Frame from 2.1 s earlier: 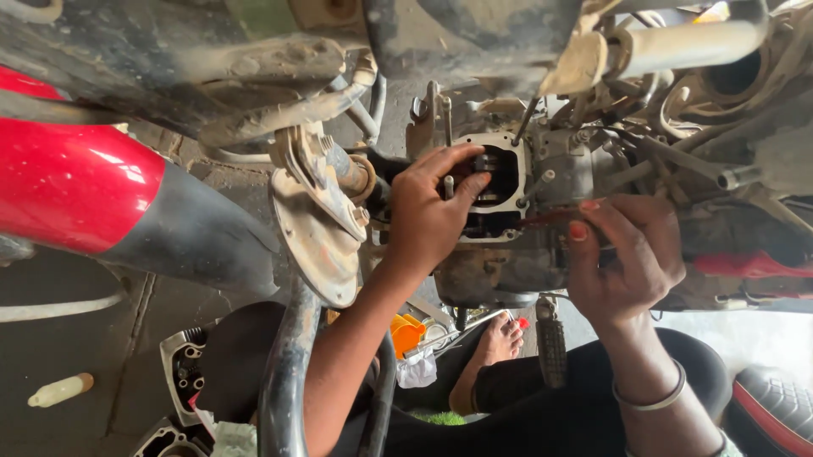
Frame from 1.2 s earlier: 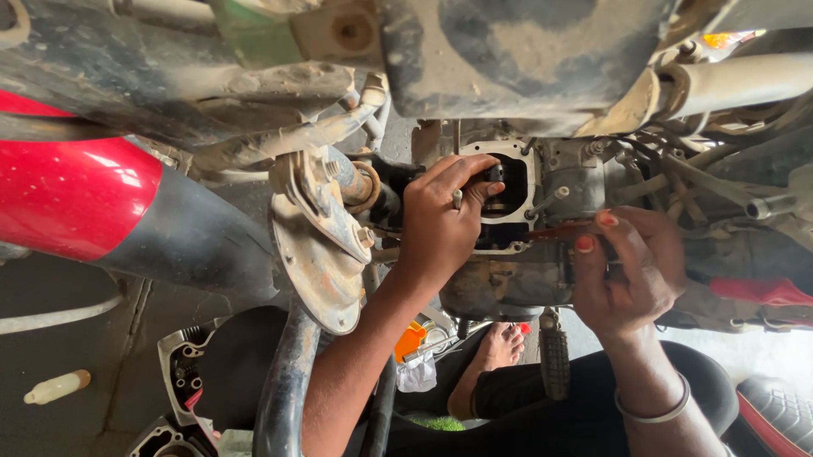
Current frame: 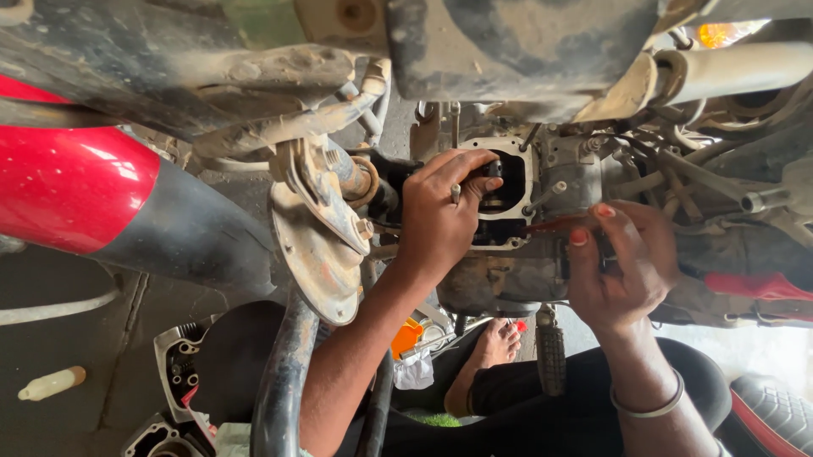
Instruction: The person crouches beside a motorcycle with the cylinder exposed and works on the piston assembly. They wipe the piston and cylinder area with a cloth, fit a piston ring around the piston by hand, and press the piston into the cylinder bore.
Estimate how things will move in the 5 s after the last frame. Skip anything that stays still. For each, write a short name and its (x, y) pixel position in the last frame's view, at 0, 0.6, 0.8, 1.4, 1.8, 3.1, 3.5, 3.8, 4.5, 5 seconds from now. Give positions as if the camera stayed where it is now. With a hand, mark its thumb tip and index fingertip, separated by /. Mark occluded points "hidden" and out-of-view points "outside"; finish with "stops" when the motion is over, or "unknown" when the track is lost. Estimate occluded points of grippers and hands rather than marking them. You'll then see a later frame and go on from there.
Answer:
brown chain guide blade: (558, 223) (557, 228) (555, 225) (556, 222) (552, 223) (553, 220) (561, 219) (568, 221) (546, 234) (526, 246)
dark metal connecting rod: (493, 169) (484, 176) (490, 172) (504, 169) (507, 174) (541, 171) stops
left hand: (488, 177)/(491, 156) (482, 192)/(482, 163) (482, 184)/(484, 158) (465, 231)/(501, 154) (468, 212)/(504, 159) (479, 177)/(466, 150) (492, 192)/(485, 156) (499, 208)/(473, 165) (539, 262)/(545, 229) (493, 233)/(480, 200)
right hand: (579, 226)/(600, 205) (574, 230)/(596, 211) (575, 227)/(596, 209) (575, 225)/(597, 206) (572, 230)/(594, 208) (573, 227)/(596, 206) (573, 223)/(596, 203) (579, 226)/(604, 204) (579, 320)/(606, 301) (565, 270)/(561, 269)

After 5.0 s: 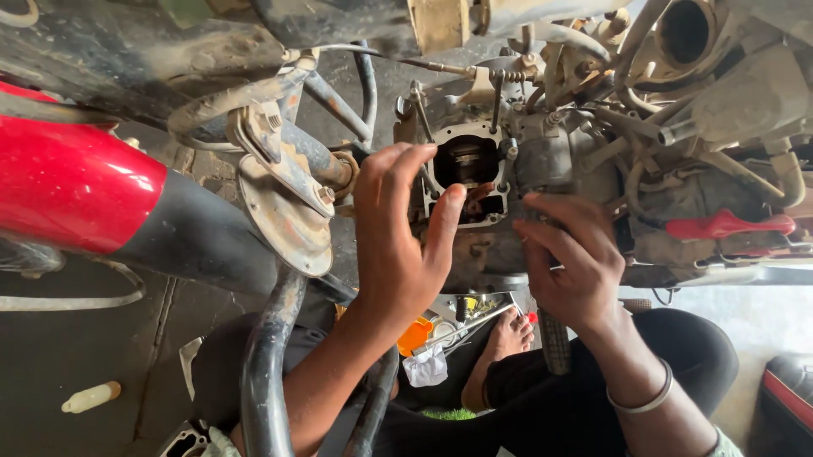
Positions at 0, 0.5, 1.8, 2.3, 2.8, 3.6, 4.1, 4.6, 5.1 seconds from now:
white wiping cloth: (426, 368) (426, 368) (426, 368) (426, 368) (426, 368) hidden hidden (561, 320) (538, 243)
brown chain guide blade: (480, 194) hidden (516, 190) (519, 190) (499, 194) (479, 193) stops
metal timing chain: (470, 213) (470, 213) (456, 217) (454, 188) (439, 191) (445, 219) stops
left hand: (452, 188)/(432, 154) (436, 200)/(430, 188) (445, 222)/(432, 216) (458, 205)/(456, 173) (445, 196)/(435, 177) (425, 183)/(442, 156) (437, 204)/(449, 175) (538, 325)/(536, 289) (523, 286)/(533, 286)
right hand: (537, 229)/(529, 224) (503, 203)/(507, 182) (536, 181)/(537, 166) (534, 184)/(534, 166) (502, 220)/(491, 202) (415, 373)/(396, 368) (436, 377)/(427, 376) (562, 283)/(582, 276) (561, 272)/(562, 260)

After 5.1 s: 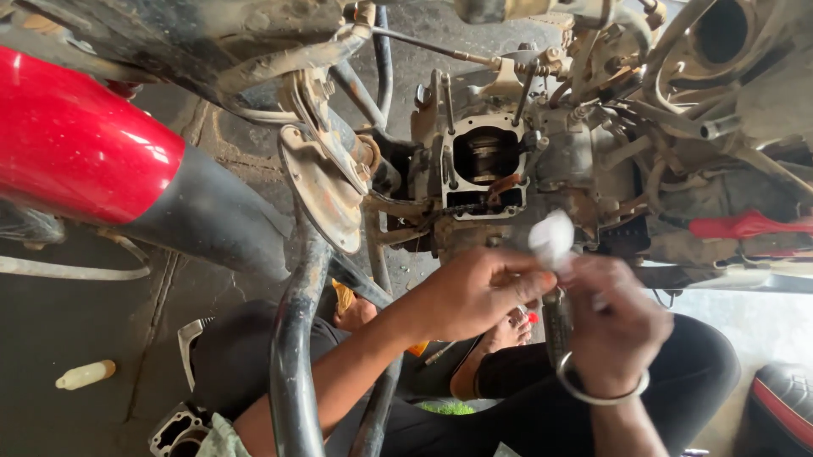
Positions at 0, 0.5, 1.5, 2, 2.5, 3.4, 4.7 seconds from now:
white wiping cloth: (551, 241) (496, 214) (617, 196) (496, 215) (473, 223) hidden (470, 230)
metal timing chain: (467, 208) (462, 208) (472, 205) (468, 207) (468, 202) (444, 184) (444, 181)
left hand: (540, 281)/(548, 281) (438, 225)/(440, 213) (469, 213)/(457, 205) (449, 218)/(453, 198) (439, 204)/(448, 187) (468, 191)/(471, 171) (465, 183)/(470, 168)
right hand: (575, 269)/(577, 257) (517, 255)/(496, 225) (615, 239)/(617, 228) (518, 249)/(512, 229) (487, 263)/(476, 239) (443, 263)/(437, 232) (474, 279)/(451, 233)

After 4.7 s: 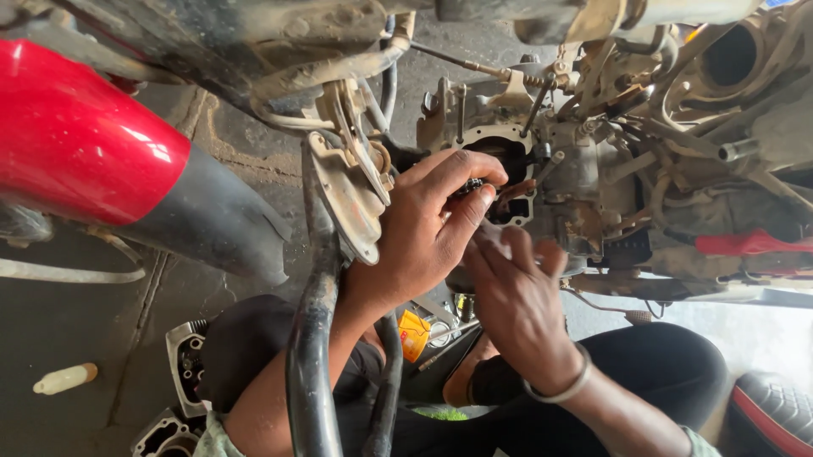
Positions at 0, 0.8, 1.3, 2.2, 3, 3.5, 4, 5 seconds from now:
white wiping cloth: (488, 234) (482, 233) (503, 234) (582, 251) (576, 263) (563, 301) (555, 280) (576, 252)
metal timing chain: (471, 185) (474, 179) (469, 177) (453, 183) (473, 214) (473, 214) (473, 214) hidden
left hand: (491, 188)/(497, 173) (493, 178)/(499, 169) (486, 176)/(492, 166) (459, 184)/(464, 163) (555, 278)/(540, 266) (552, 296)/(540, 284) (529, 273)/(543, 266) (529, 224)/(536, 189)
right hand: (484, 282)/(463, 235) (476, 282)/(456, 252) (522, 273)/(487, 230) (601, 251)/(580, 227) (591, 272)/(602, 260) (605, 297)/(582, 291) (582, 281)/(577, 272) (600, 269)/(590, 242)

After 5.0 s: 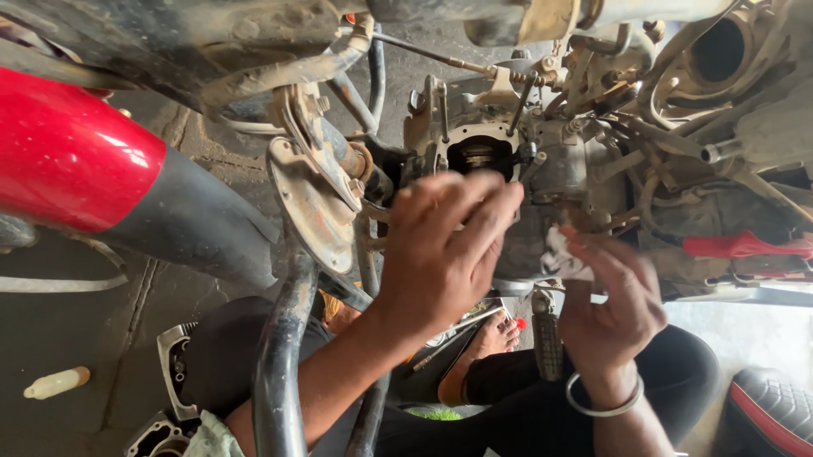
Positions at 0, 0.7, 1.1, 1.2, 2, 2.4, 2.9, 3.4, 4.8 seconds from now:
white wiping cloth: (563, 255) (520, 252) hidden hidden hidden hidden hidden hidden (436, 147)
left hand: (511, 229)/(516, 193) (532, 210)/(541, 191) (558, 201)/(587, 157) (559, 200)/(582, 165) (495, 166)/(544, 115) (440, 93)/(483, 86) (441, 91)/(462, 91) (439, 101)/(453, 90) (424, 158)/(418, 138)
right hand: (588, 272)/(577, 245) (532, 262)/(536, 246) (479, 231)/(496, 201) (478, 230)/(491, 215) (477, 229)/(483, 216) (468, 218)/(467, 205) (440, 171)/(435, 150) (443, 178)/(430, 160) (457, 144)/(447, 126)

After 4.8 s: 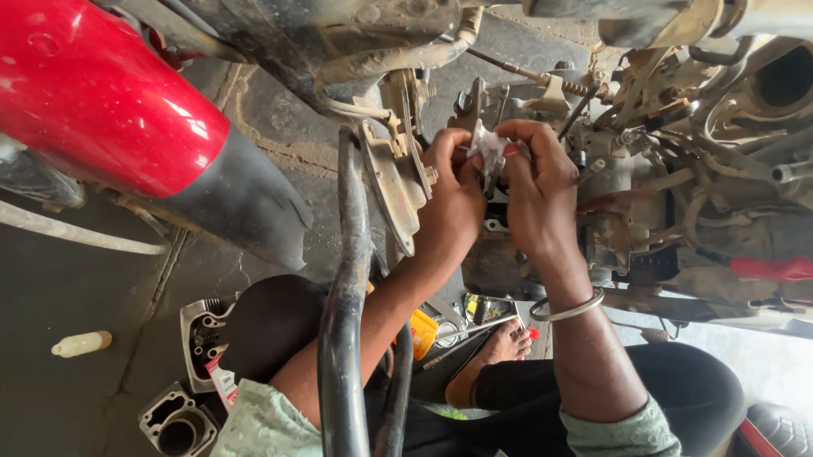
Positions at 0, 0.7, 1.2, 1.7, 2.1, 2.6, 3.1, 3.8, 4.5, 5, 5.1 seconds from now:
white wiping cloth: (488, 147) (484, 158) (490, 159) (488, 161) (487, 161) (486, 167) (483, 177) hidden hidden (483, 192) (484, 192)
left hand: (472, 157)/(469, 138) (471, 187)/(476, 141) (483, 157)/(477, 135) (483, 158)/(472, 133) (480, 161)/(472, 132) (470, 175)/(472, 138) (464, 181)/(478, 145) (474, 157)/(485, 135) (471, 155)/(479, 115) (473, 155)/(486, 133) (477, 156)/(491, 134)
right hand: (512, 147)/(505, 128) (498, 154)/(496, 135) (516, 168)/(492, 133) (509, 182)/(492, 134) (510, 167)/(498, 132) (501, 174)/(491, 132) (506, 184)/(486, 153) (504, 166)/(487, 144) (503, 158)/(485, 139) (503, 175)/(484, 160) (500, 173)/(484, 161)

